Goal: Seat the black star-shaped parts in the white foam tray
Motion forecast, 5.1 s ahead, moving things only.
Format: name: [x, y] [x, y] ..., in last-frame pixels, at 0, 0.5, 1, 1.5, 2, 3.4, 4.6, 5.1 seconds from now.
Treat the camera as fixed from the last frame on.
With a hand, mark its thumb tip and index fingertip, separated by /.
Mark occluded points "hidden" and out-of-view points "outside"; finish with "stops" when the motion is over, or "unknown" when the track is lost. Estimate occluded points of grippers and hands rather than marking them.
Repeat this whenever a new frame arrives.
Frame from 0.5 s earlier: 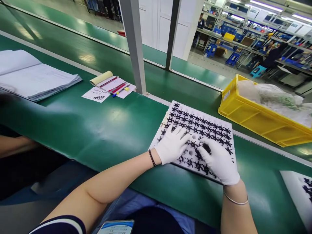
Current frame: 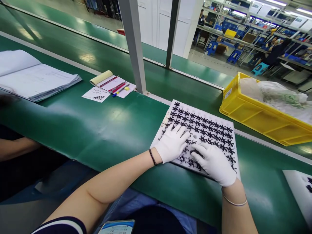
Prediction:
left hand: [187, 143]/[189, 135] [187, 143]/[190, 136] [187, 143]/[189, 137] [187, 143]/[189, 137] [187, 143]/[189, 137] [194, 151]/[193, 152] [197, 160]/[187, 158] [195, 159]/[185, 155]
right hand: [194, 151]/[190, 148] [188, 151]/[189, 149] [188, 152]/[189, 149] [189, 152]/[188, 146] [188, 160]/[188, 143] [198, 139]/[198, 134] [194, 143]/[191, 138] [193, 145]/[189, 142]

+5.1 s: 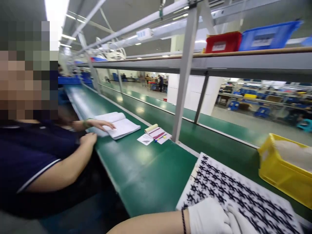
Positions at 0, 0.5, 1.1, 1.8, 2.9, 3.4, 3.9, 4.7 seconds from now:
left hand: outside/[223, 233] outside outside outside outside [233, 231]/[231, 233] outside outside
right hand: [232, 219]/[225, 212] [237, 222]/[230, 215] [234, 216]/[226, 206] [227, 208]/[230, 214] [230, 209]/[229, 211] [229, 210]/[230, 215] [229, 210]/[230, 214] [250, 217]/[253, 221]

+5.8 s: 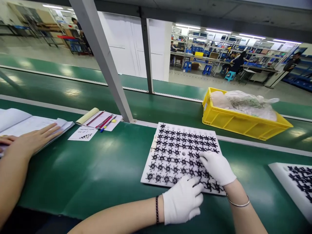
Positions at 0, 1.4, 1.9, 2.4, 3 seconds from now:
left hand: [202, 212]/[198, 198] [199, 196]/[202, 191] unknown
right hand: [202, 157]/[200, 156] [189, 149]/[192, 146] [190, 147]/[192, 146] [188, 146]/[191, 146] [191, 150]/[190, 147]

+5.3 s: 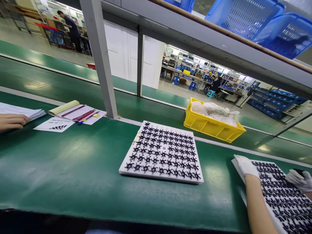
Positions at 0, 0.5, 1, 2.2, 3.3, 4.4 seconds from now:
white foam tray of black star-shaped parts: [164, 148] [164, 148] [164, 150] [163, 156] [165, 154] [163, 150]
right hand: [224, 159]/[220, 157] [190, 169]/[188, 170] [199, 156]/[197, 155] [191, 144]/[192, 141] stops

